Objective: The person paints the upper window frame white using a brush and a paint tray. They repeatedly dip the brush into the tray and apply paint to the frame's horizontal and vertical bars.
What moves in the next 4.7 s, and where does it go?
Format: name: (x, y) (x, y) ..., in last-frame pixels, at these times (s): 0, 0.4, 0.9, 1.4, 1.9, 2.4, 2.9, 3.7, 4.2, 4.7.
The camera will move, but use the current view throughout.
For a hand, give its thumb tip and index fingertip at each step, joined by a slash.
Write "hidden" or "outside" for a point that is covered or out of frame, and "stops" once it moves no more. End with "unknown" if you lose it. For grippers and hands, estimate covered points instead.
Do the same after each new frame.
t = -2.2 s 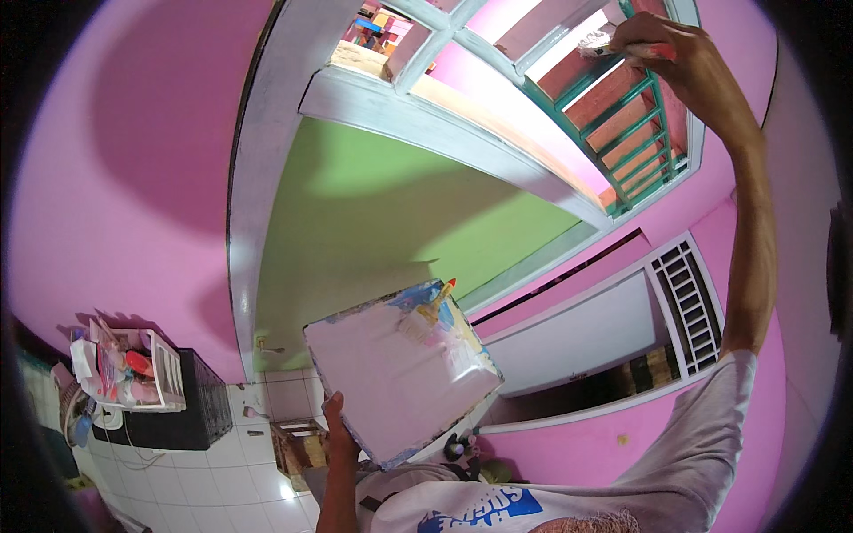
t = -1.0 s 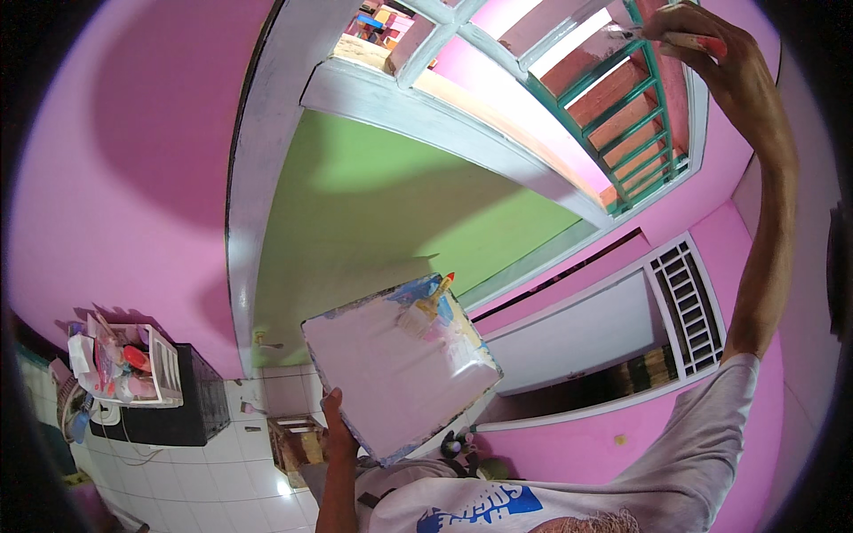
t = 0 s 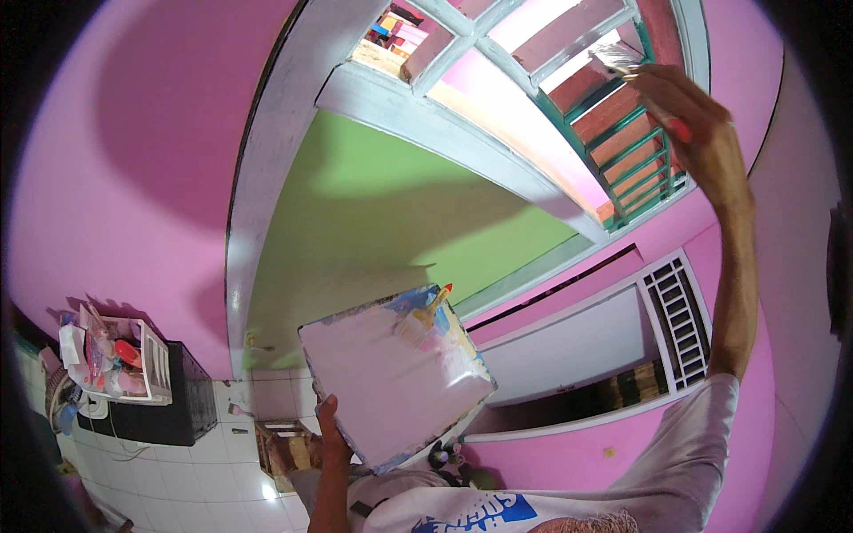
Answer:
narrow paintbrush with dark ferrule: (640, 85) (606, 61) (610, 71) (644, 75) (616, 91) (664, 86) (619, 83) (638, 94) (624, 80) (600, 82)
right hand: (663, 108)/(637, 84) (626, 73)/(611, 58) (615, 93)/(610, 83) (652, 93)/(640, 73) (631, 108)/(619, 96) (686, 101)/(681, 85) (615, 83)/(619, 67) (632, 93)/(637, 86) (618, 83)/(616, 69) (596, 72)/(610, 75)

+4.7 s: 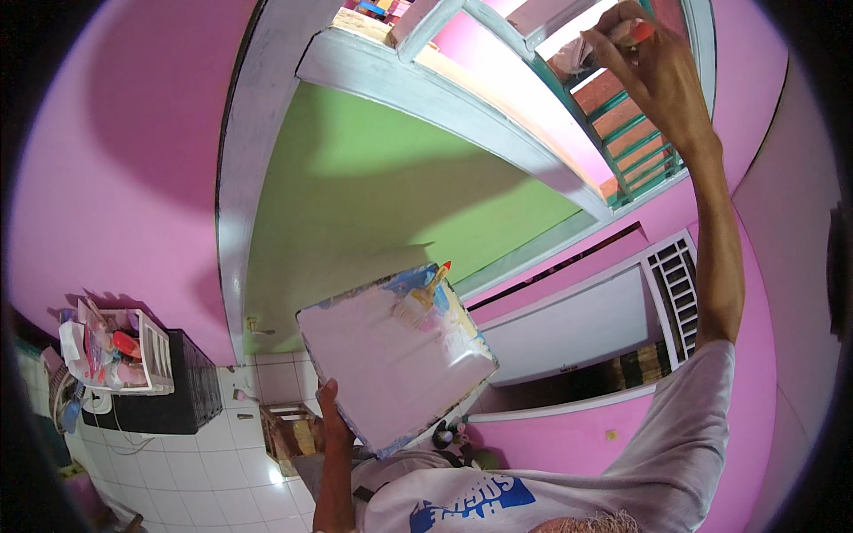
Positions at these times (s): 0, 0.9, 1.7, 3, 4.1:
square paint tray: (397, 358) (397, 358) (398, 361) (399, 356) (360, 371)
narrow paintbrush with dark ferrule: (600, 47) (616, 56) (628, 51) (657, 55) (632, 141)
wide paintbrush with gold ferrule: (425, 293) (425, 293) (426, 295) (428, 295) (379, 300)
left hand: (329, 384)/(341, 371) (326, 383)/(340, 372) (328, 384)/(341, 371) (332, 381)/(341, 366) (296, 430)/(292, 408)
right hand: (595, 36)/(610, 40) (609, 57)/(616, 46) (625, 48)/(629, 39) (658, 58)/(671, 46) (632, 156)/(632, 137)

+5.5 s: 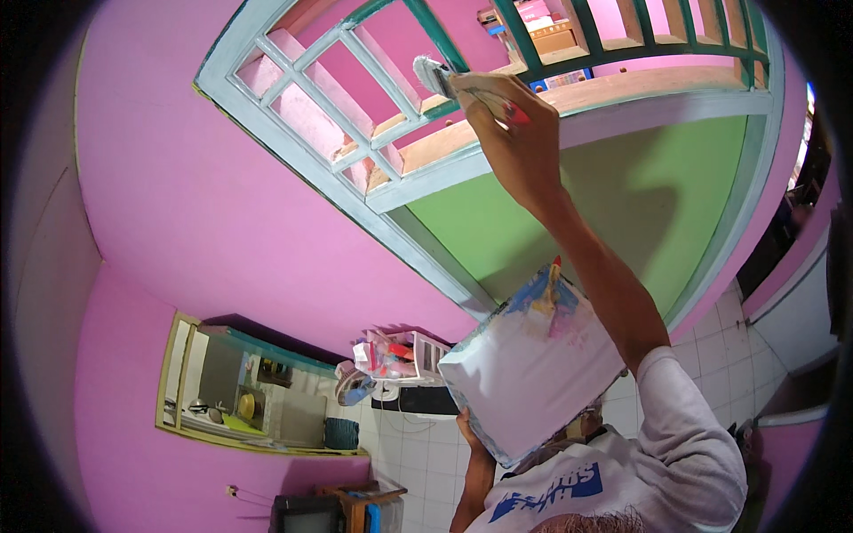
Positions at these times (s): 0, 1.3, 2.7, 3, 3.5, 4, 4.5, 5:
square paint tray: hidden (527, 364) (518, 376) (519, 376) (516, 373) (525, 360) (531, 361) (543, 358)
narrow paintbrush with dark ferrule: (465, 91) (376, 129) (329, 147) (305, 146) (315, 147) (355, 178) (550, 234) (582, 212)
wide paintbrush with gold ferrule: hidden (540, 296) hidden hidden hidden (533, 296) (544, 299) (561, 292)
right hand: (470, 99)/(463, 80) (375, 138)/(371, 123) (332, 155)/(323, 139) (310, 155)/(301, 138) (320, 160)/(307, 143) (369, 176)/(365, 160) (578, 224)/(570, 213) (607, 212)/(607, 197)

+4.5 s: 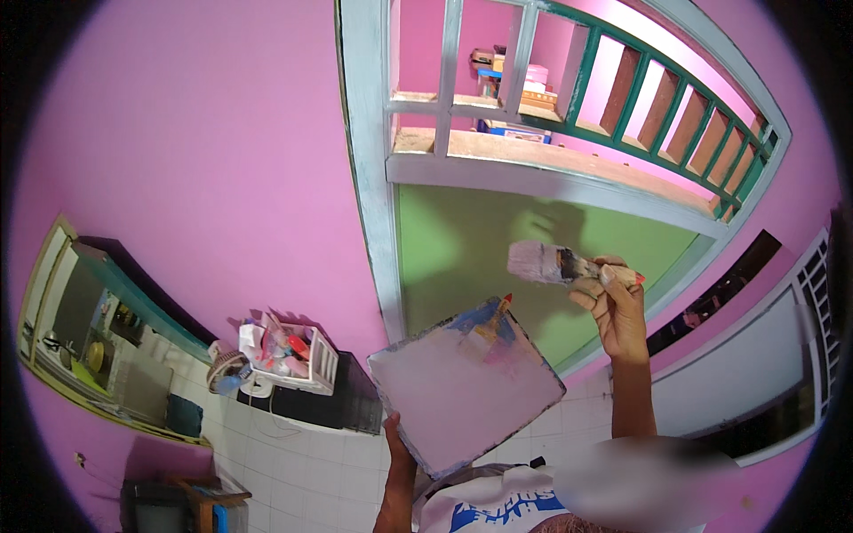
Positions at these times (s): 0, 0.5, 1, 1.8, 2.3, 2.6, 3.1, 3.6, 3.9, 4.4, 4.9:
narrow paintbrush with dark ferrule: (576, 268) (615, 259) (629, 84) (671, 100) (644, 83) (647, 74) (635, 71) (663, 88) (649, 66) (632, 95) (641, 109)
wide paintbrush with gold ferrule: (490, 328) (507, 325) stops
right hand: (608, 267)/(598, 257) (642, 266)/(639, 255) (668, 100)/(652, 87) (695, 115)/(690, 104) (658, 92)/(659, 82) (648, 84)/(658, 68) (656, 78)/(653, 70) (696, 86)/(685, 84) (687, 70)/(670, 74) (666, 104)/(654, 100) (668, 119)/(659, 115)

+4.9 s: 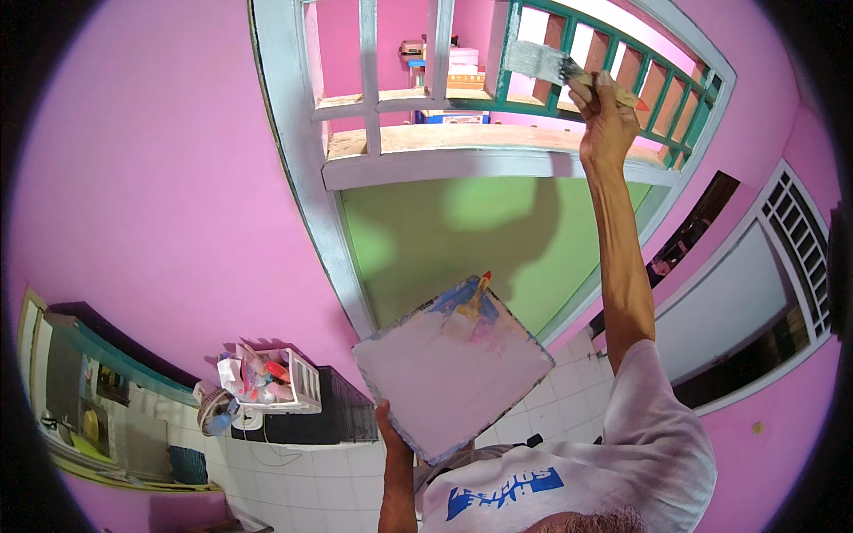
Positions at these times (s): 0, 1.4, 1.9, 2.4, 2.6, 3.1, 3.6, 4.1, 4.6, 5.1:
narrow paintbrush with dark ferrule: (573, 73) (527, 113) (578, 37) (537, 88) (541, 36) (536, 101) (477, 307) (535, 329) (520, 328) (519, 329)
right hand: (603, 78)/(593, 76) (534, 123)/(529, 105) (579, 36)/(591, 36) (528, 73)/(556, 74) (526, 34)/(549, 28) (534, 94)/(539, 87) (479, 300)/(482, 295) (547, 314)/(546, 316) (534, 316)/(537, 314) (537, 273)/(531, 284)

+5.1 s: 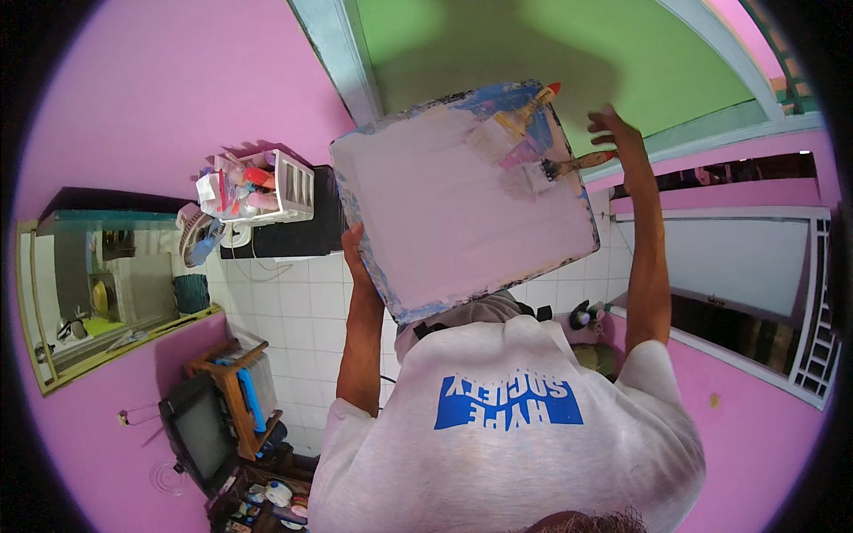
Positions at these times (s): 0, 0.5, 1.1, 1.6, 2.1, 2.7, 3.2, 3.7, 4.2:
square paint tray: (464, 200) (472, 204) (488, 193) (480, 194) (484, 192) (482, 192) (483, 192) (482, 190) (491, 190)
narrow paintbrush with dark ferrule: (562, 167) (567, 177) (577, 179) (573, 171) (576, 173) (574, 171) (573, 169) (573, 166) (581, 172)
wide paintbrush with gold ferrule: (514, 123) (528, 132) (676, 27) hidden hidden hidden hidden hidden hidden
left hand: (353, 224)/(378, 211) (370, 221)/(396, 213) (383, 214)/(410, 202) (377, 217)/(403, 204) (381, 214)/(404, 202) (380, 216)/(407, 203) (382, 213)/(407, 200) stops
right hand: (605, 109)/(588, 119) (544, 108)/(548, 103) (686, 44)/(688, 28) unknown

